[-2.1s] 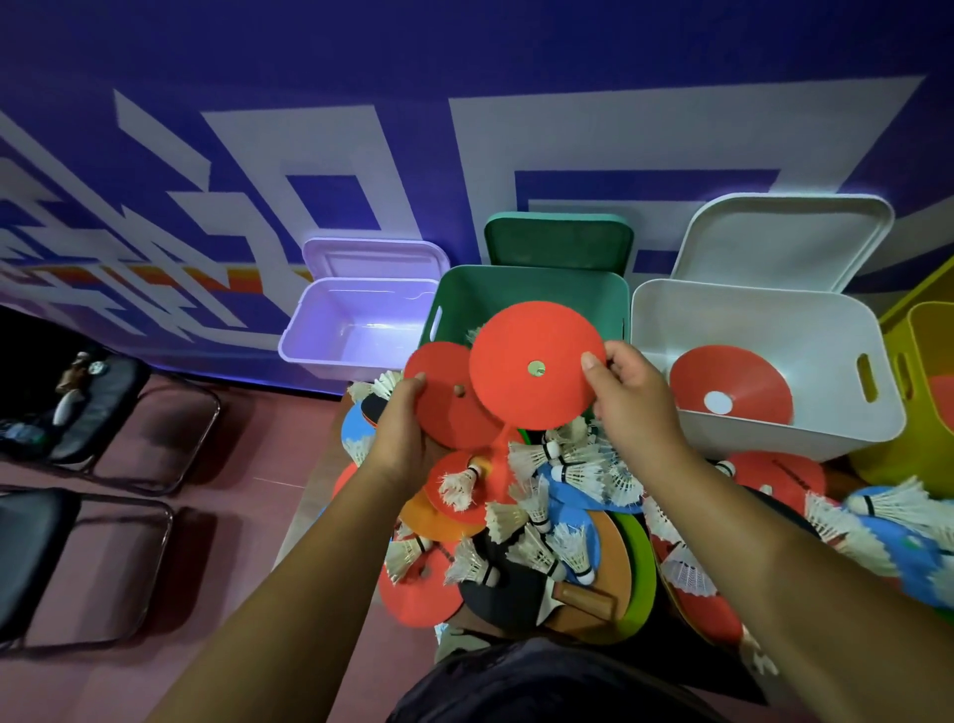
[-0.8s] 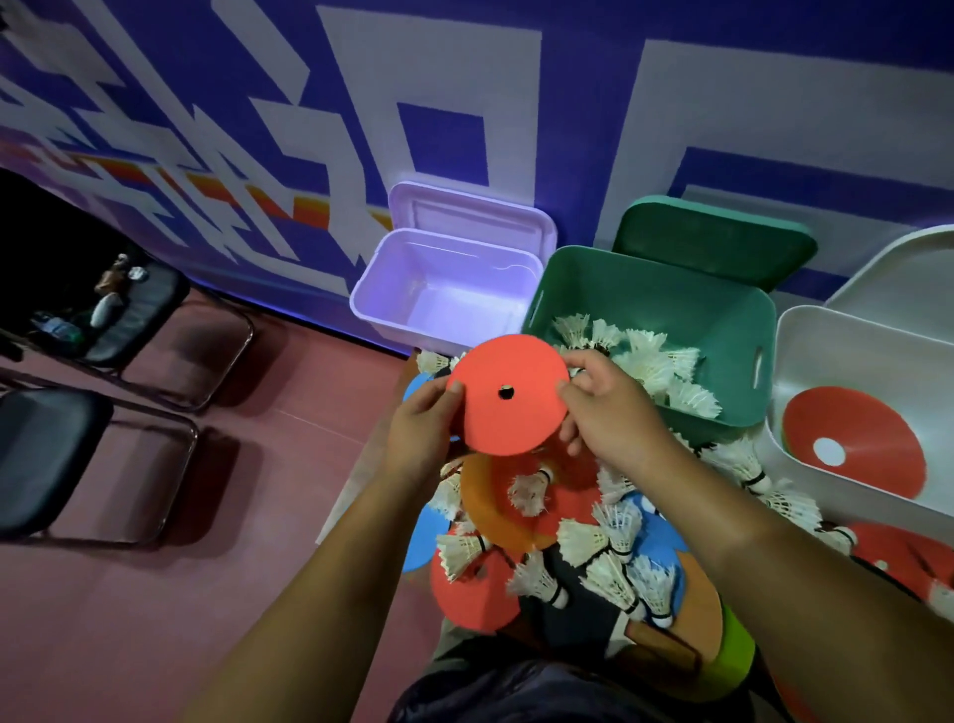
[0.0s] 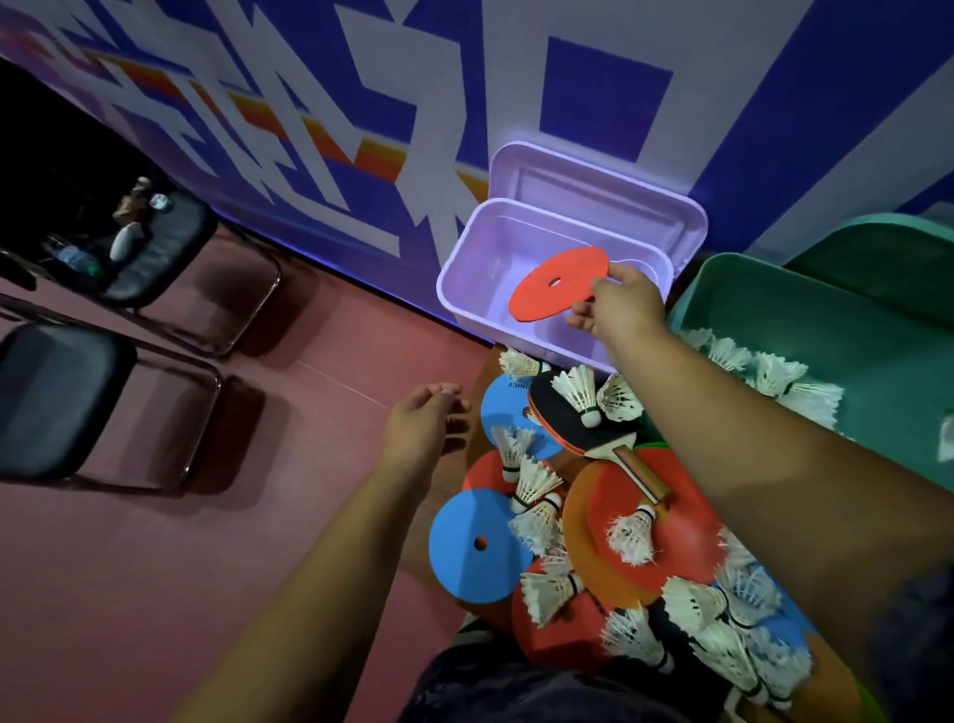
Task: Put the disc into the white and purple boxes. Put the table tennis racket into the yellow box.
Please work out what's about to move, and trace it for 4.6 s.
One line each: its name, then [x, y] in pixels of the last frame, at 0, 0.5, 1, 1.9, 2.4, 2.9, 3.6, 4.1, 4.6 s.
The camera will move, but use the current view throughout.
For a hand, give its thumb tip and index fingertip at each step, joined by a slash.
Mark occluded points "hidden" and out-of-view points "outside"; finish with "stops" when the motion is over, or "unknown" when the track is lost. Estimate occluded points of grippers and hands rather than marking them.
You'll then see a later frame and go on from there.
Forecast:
red flat disc: [558, 283] [562, 316] stops
black and red table tennis racket: [586, 423] [586, 423] [586, 423] [594, 427] [590, 426] [678, 487] outside outside outside
white shuttlecock: [578, 394] [578, 394] [578, 394] [578, 394] [577, 389] [557, 428] stops
white shuttlecock: [619, 397] [619, 397] [619, 397] [619, 397] [617, 388] [590, 395] stops
left hand: [449, 394]/[461, 395] [491, 406]/[504, 407] [474, 520]/[471, 515] [564, 518]/[561, 513] [533, 536]/[533, 529] [585, 429]/[595, 450] outside outside outside
right hand: [603, 294]/[601, 273] [611, 353]/[596, 355] [635, 503]/[613, 500] [659, 511]/[676, 484] [631, 473]/[644, 499] [787, 535]/[789, 563] outside outside outside

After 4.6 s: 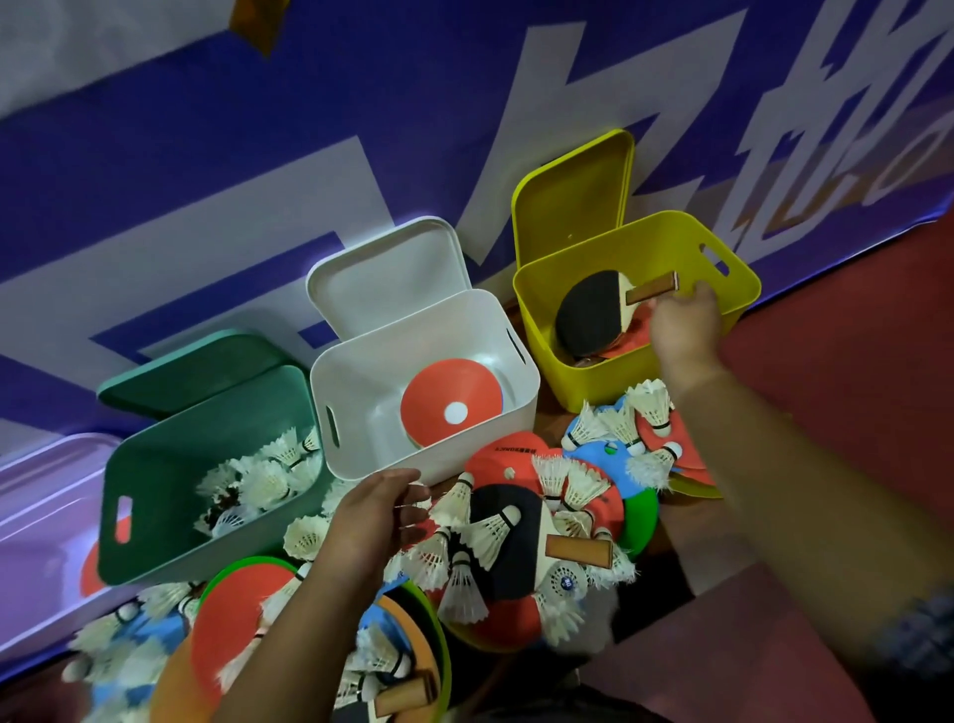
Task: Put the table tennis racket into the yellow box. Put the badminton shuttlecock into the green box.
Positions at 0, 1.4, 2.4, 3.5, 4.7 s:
white shuttlecock: [126, 661] [126, 661] [149, 671] [184, 525] [189, 534]
white shuttlecock: [68, 692] [68, 692] [113, 662] [159, 531] [193, 493]
left hand: [411, 478]/[421, 476] [142, 680]/[159, 676] [64, 716]/[66, 670] [52, 596]/[51, 598] outside
right hand: [661, 304]/[674, 293] [228, 593]/[210, 612] [77, 696]/[80, 672] [123, 548]/[129, 555] [132, 553]/[131, 549]

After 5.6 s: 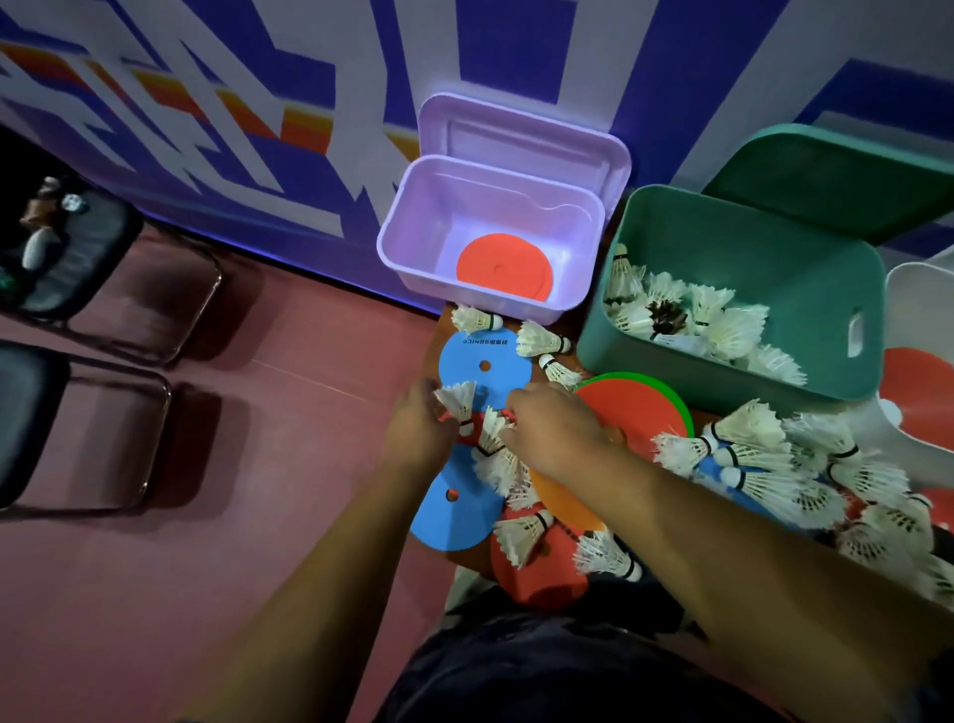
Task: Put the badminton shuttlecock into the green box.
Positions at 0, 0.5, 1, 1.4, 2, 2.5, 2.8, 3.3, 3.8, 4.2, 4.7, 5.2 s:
white shuttlecock: [458, 402] [460, 395] [567, 315] [773, 254] hidden hidden hidden hidden hidden hidden hidden hidden
white shuttlecock: [493, 431] [491, 427] [625, 345] [806, 359] [836, 331] hidden hidden hidden hidden hidden hidden hidden
white shuttlecock: [499, 468] [499, 468] [499, 468] [499, 468] [499, 468] [499, 468] [499, 468] [499, 468] [500, 465] [508, 467] [560, 369] [642, 335]
white shuttlecock: [594, 465] [594, 465] [594, 465] [594, 465] [594, 465] [594, 465] [594, 465] [593, 462] [599, 451] [633, 421] [812, 290] hidden
left hand: [452, 422]/[441, 390] [452, 403]/[449, 403] [558, 325]/[560, 334] [754, 271]/[750, 243] [683, 367]/[687, 358] [603, 383]/[617, 380] [601, 410]/[611, 415] [509, 432]/[518, 430] [485, 499]/[497, 480] [485, 455]/[489, 462] [549, 369]/[550, 381] [626, 329]/[627, 340]
right hand: [503, 424]/[513, 415] [508, 440]/[510, 439] [656, 374]/[670, 385] [870, 389]/[878, 408] [897, 351]/[894, 359] [833, 354]/[817, 336] [762, 387]/[745, 380] [615, 495]/[592, 480] [623, 483]/[614, 446] [664, 447]/[653, 431] [859, 317]/[839, 317] [819, 337]/[790, 329]

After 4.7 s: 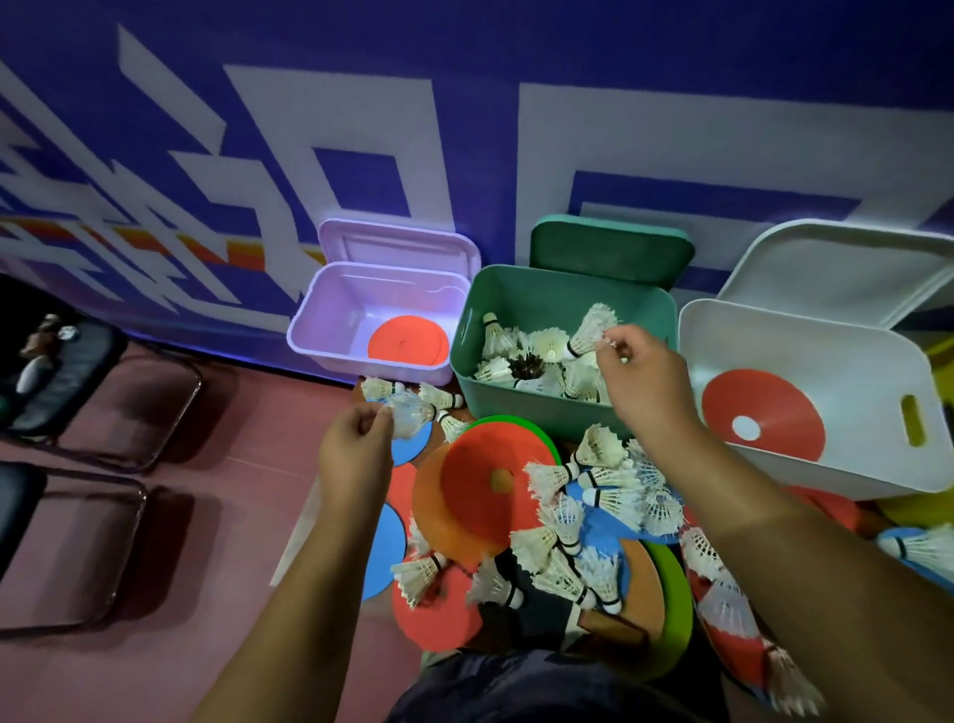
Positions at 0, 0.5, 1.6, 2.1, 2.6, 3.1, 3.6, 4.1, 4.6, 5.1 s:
white shuttlecock: [437, 398] [437, 398] [437, 398] [437, 398] [427, 398] [409, 415] [575, 363] hidden hidden hidden
white shuttlecock: [380, 389] [380, 389] [380, 389] [380, 389] [377, 386] [380, 425] [455, 367] [499, 335] hidden hidden
white shuttlecock: [407, 413] [463, 376] hidden hidden hidden hidden hidden hidden hidden hidden
left hand: [385, 412]/[389, 422] [434, 372]/[438, 381] [381, 418]/[392, 420] [339, 425]/[350, 421] [368, 407]/[373, 397] [360, 417]/[362, 421] [437, 367]/[423, 358] [493, 335]/[487, 329] [532, 377]/[546, 357] [416, 462]/[428, 455]
right hand: [604, 343]/[598, 345] [592, 362]/[575, 359] [491, 414]/[474, 415] [427, 430]/[419, 423] [421, 420]/[423, 405] [429, 422]/[429, 421] [605, 384]/[591, 366] [640, 435]/[620, 429] [636, 454]/[615, 453] [537, 470]/[520, 477]

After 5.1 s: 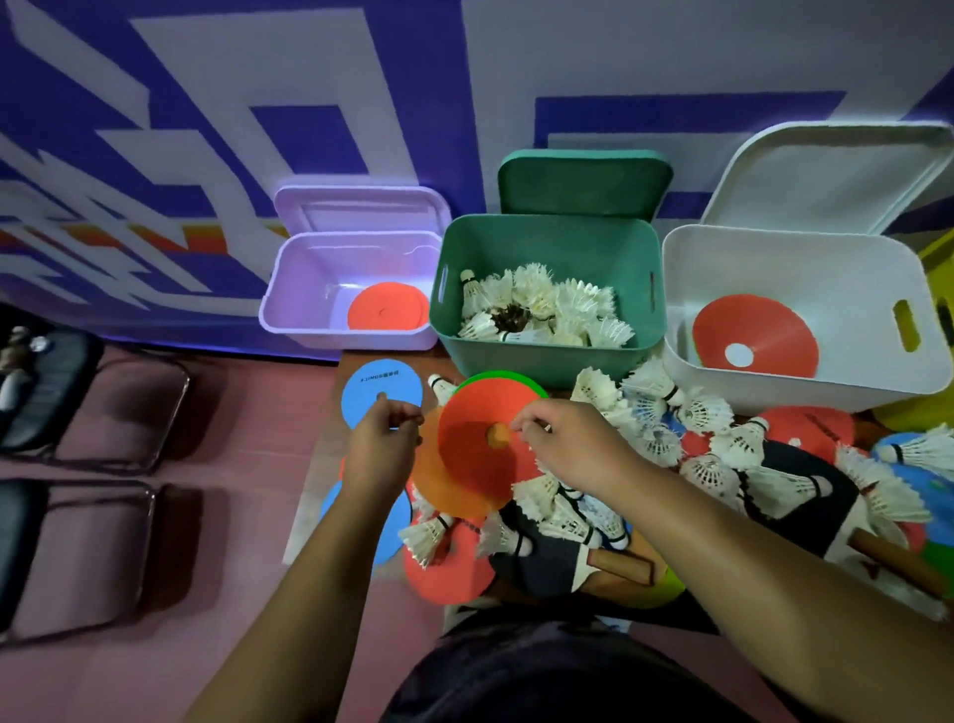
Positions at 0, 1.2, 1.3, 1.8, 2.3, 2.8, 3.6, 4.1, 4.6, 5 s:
white shuttlecock: [426, 537] [417, 532] [400, 528] [382, 479] [452, 355] hidden hidden hidden hidden hidden
white shuttlecock: hidden [415, 490] [399, 487] [394, 426] [548, 317] [645, 328] [527, 239] [595, 285] stops
left hand: [407, 428]/[419, 420] [404, 514]/[396, 535] [382, 512]/[378, 535] [368, 462]/[357, 456] [431, 348]/[428, 335] [548, 276]/[547, 259] [389, 355]/[399, 357] [386, 382]/[398, 385] [440, 369]/[441, 371] [444, 365]/[439, 375]
right hand: [530, 421]/[514, 430] [454, 505]/[447, 517] [444, 496]/[436, 505] [404, 437]/[405, 437] [563, 329]/[565, 323] [672, 337]/[674, 334] [539, 252]/[533, 261] [517, 335]/[501, 342] [542, 405]/[530, 411] [541, 455]/[518, 434]

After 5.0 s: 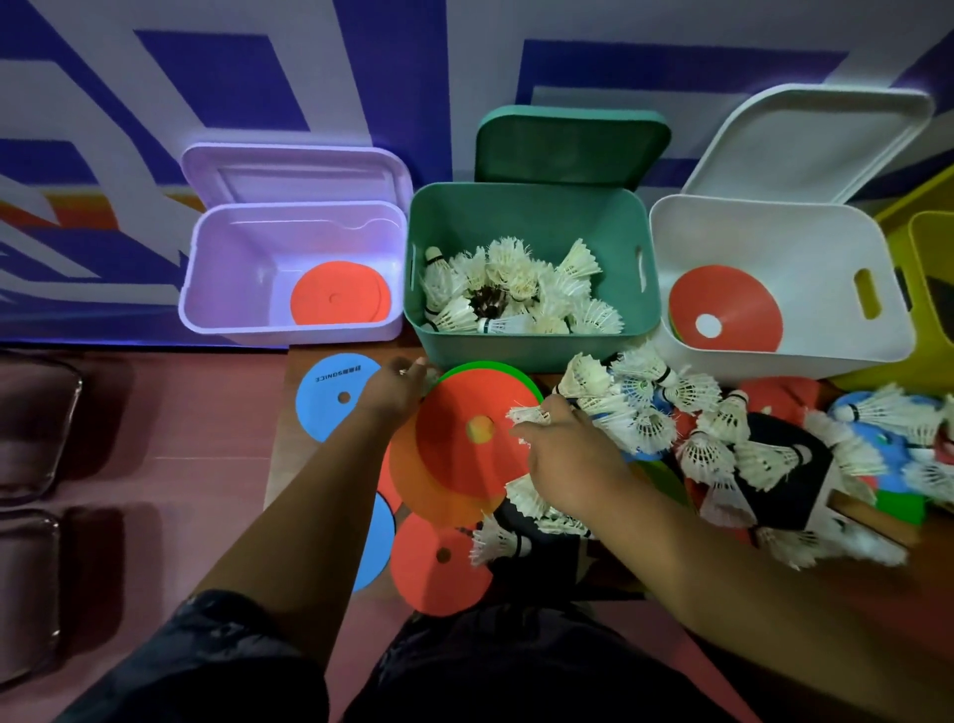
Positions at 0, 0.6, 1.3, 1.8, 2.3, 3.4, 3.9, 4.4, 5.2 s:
white shuttlecock: [417, 373] [388, 365] [477, 329] [540, 260] hidden hidden hidden hidden hidden
white shuttlecock: [529, 417] [523, 362] hidden hidden hidden hidden hidden hidden hidden
white shuttlecock: [583, 377] [583, 377] [583, 377] [583, 377] [583, 377] [561, 382] [529, 334] [502, 330] [469, 245]
white shuttlecock: hidden hidden [610, 405] [610, 405] [610, 405] [604, 423] [631, 247] [581, 244] [581, 244]
left hand: [421, 360]/[413, 370] [391, 365]/[396, 382] [484, 326]/[484, 354] [559, 246]/[536, 264] [525, 297]/[537, 303] [565, 403]/[563, 409] [540, 342]/[539, 362] [506, 339]/[506, 358] [476, 263]/[465, 245]
right hand: [542, 453]/[512, 431] [563, 356]/[542, 338] [689, 318]/[659, 298] [742, 349]/[711, 339] [706, 344]/[677, 339] [635, 432]/[614, 424] [670, 252]/[652, 246] [612, 305]/[586, 307] [632, 333]/[611, 331]

